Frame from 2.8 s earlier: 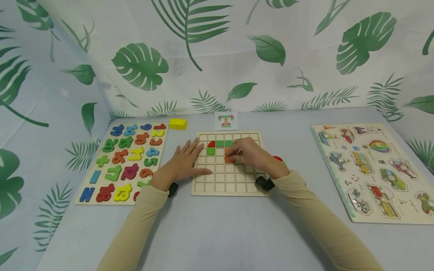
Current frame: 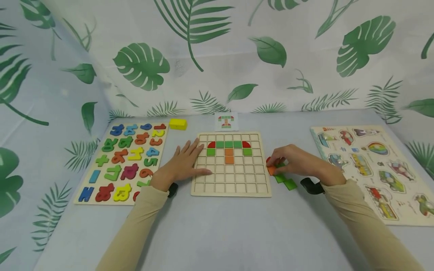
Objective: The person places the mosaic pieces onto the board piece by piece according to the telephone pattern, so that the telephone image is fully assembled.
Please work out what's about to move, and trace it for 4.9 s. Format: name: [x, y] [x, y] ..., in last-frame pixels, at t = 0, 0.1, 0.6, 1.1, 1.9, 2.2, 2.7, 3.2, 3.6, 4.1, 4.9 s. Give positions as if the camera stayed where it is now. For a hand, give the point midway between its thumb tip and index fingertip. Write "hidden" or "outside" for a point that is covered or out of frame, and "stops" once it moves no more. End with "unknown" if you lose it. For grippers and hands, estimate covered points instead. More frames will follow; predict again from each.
orange square tile: [273, 170] [272, 171] [273, 168] [274, 167] [270, 160] [257, 156] [233, 160] [230, 168] stops
right hand: [276, 171] [276, 172] [279, 169] [278, 168] [273, 161] [263, 156] [240, 161] [235, 168] stops

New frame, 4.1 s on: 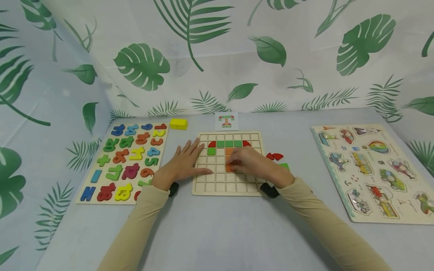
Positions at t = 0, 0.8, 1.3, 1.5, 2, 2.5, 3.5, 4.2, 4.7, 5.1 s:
red quarter-circle tile: [278, 157] [278, 157] [278, 157] [278, 157] [278, 157] [278, 157] [278, 156] [278, 155] [279, 156] [269, 152]
right hand: [235, 168] [236, 168] [237, 169] [239, 169] [267, 159] [286, 158] [283, 159] [283, 158] [283, 159] [274, 154]

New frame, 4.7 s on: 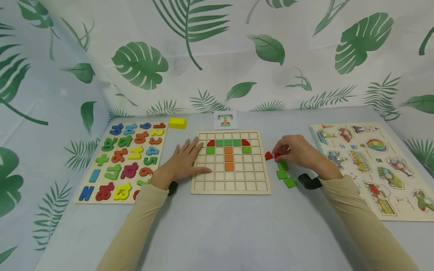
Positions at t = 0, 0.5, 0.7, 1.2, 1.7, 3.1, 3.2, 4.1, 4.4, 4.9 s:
red quarter-circle tile: [277, 154] [268, 151] [255, 150] [242, 161] [239, 165] stops
right hand: [281, 157] [272, 153] [261, 151] [248, 160] [245, 164] [244, 166] [245, 166] [275, 159] stops

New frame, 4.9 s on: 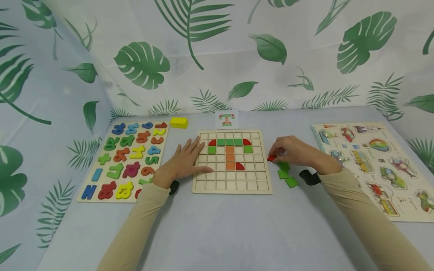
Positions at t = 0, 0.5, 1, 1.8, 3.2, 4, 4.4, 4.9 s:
red quarter-circle tile: [271, 158] [272, 158] [270, 155] [228, 159] [221, 167] stops
right hand: [279, 160] [279, 160] [276, 156] [235, 160] [226, 167] [227, 168] [239, 163] [279, 163]

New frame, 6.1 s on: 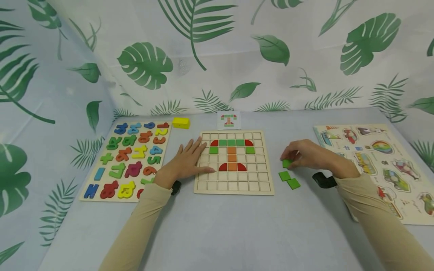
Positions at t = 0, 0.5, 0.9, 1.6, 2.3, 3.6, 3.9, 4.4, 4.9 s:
green square tile: [287, 163] [286, 162] [267, 156] [222, 173] stops
right hand: [291, 165] [291, 163] [273, 158] [227, 173] [226, 175] [227, 176] [235, 173] [274, 169] [284, 178]

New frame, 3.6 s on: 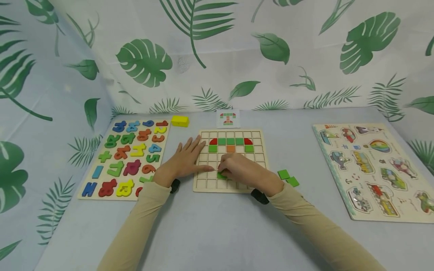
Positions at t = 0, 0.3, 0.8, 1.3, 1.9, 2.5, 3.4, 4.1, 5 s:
green square tile: [283, 174] [283, 174] [283, 174] [283, 174] [285, 172] [286, 171] [278, 159] [238, 161] [232, 174]
right hand: [227, 175] [234, 171] [273, 168] [283, 176] [285, 176] [289, 173] [281, 160] [244, 161] [237, 174]

